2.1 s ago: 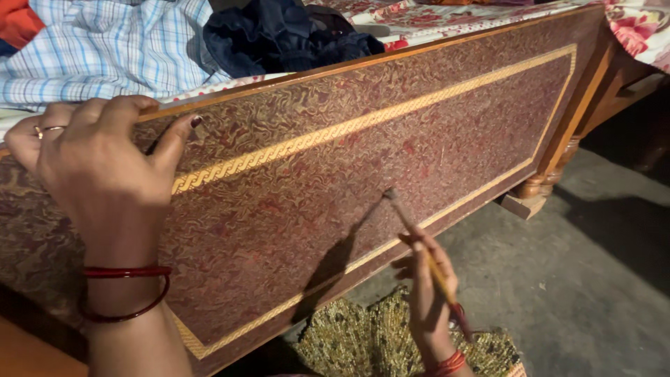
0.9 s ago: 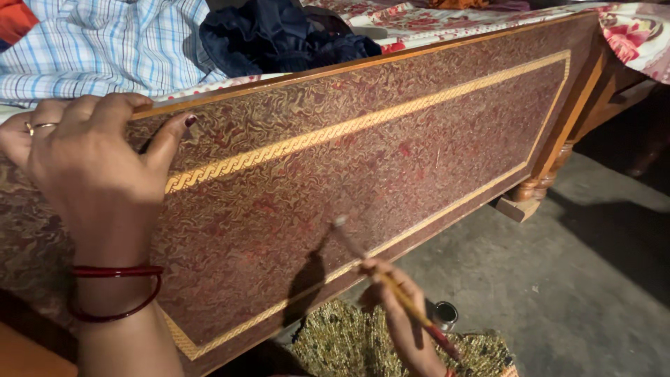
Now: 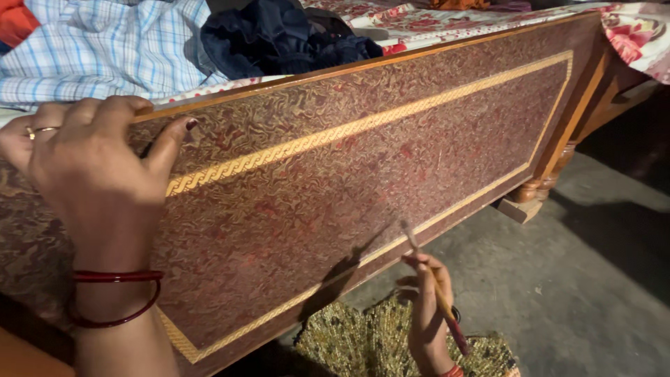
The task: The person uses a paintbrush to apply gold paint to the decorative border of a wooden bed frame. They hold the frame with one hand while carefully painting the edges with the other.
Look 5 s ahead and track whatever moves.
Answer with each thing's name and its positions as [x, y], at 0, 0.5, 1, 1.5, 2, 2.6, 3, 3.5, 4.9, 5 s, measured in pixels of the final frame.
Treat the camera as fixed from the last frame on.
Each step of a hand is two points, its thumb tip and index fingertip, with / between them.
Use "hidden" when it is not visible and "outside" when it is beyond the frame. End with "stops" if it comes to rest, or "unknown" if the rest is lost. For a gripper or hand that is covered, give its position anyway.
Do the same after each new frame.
wooden paintbrush with red-tipped handle: [434, 286] [419, 290] [418, 296] [417, 302] [412, 297] [428, 284] [358, 322] [363, 320] [421, 292] [408, 301]
right hand: [424, 268]/[409, 263] [410, 275]/[393, 271] [407, 279]/[391, 278] [404, 290]/[386, 288] [402, 286]/[387, 285] [419, 272]/[400, 276] [358, 313]/[339, 316] [359, 306]/[343, 315] [405, 280]/[394, 278] [391, 290]/[376, 289]

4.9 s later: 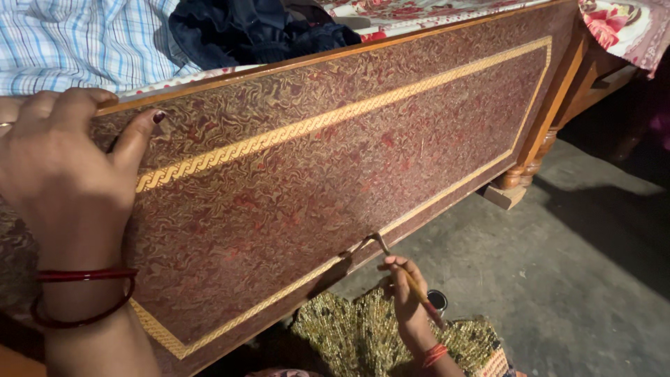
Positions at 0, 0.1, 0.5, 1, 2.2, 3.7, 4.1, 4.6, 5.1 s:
wooden paintbrush with red-tipped handle: [409, 281] [396, 290] [420, 276] [409, 283] [363, 297] [403, 290] [381, 296] [403, 284] [414, 290]
right hand: [393, 269]/[383, 268] [379, 279]/[365, 279] [404, 262]/[392, 262] [391, 268]/[377, 267] [358, 292]/[342, 295] [386, 277]/[375, 272] [373, 287]/[357, 287] [398, 276]/[383, 276] [400, 283]/[386, 277]

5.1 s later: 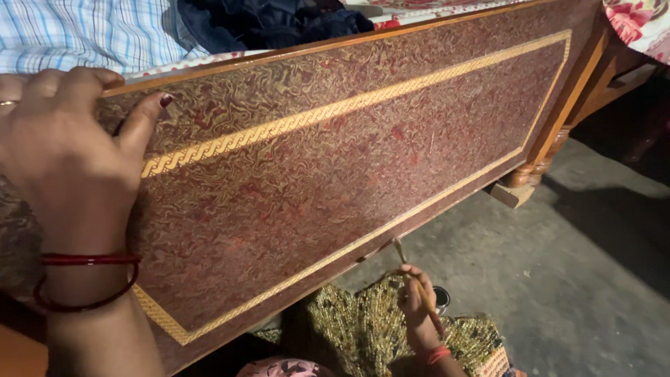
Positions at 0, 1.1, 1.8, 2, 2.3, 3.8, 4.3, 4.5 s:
wooden paintbrush with red-tipped handle: [420, 289] [371, 311] [417, 287] [370, 314] [395, 283] [384, 315] [468, 280] [462, 293]
left hand: [144, 123]/[101, 112] [140, 129]/[103, 116] [140, 129]/[102, 118] [140, 130]/[103, 117] [138, 129]/[100, 115] [144, 123]/[104, 112] [163, 111]/[129, 105] [167, 119]/[152, 102]
right hand: [406, 281]/[391, 274] [372, 301]/[356, 305] [396, 280]/[386, 272] [370, 305]/[355, 305] [374, 294]/[365, 290] [378, 301]/[361, 299] [456, 285]/[451, 279] [452, 293]/[450, 289]

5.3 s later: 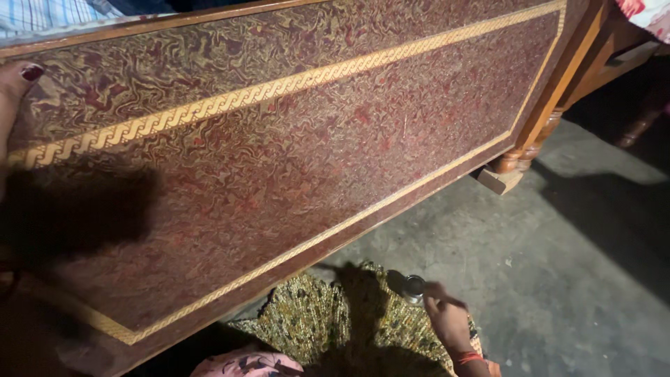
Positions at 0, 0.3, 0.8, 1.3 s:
wooden paintbrush with red-tipped handle: [442, 296] [450, 307] [444, 320] [418, 278]
left hand: [31, 106]/[34, 119] [24, 93]/outside outside [4, 111]/outside
right hand: [426, 293]/[427, 283] [433, 302]/[433, 290] [429, 314]/[428, 302] [402, 270]/[391, 253]

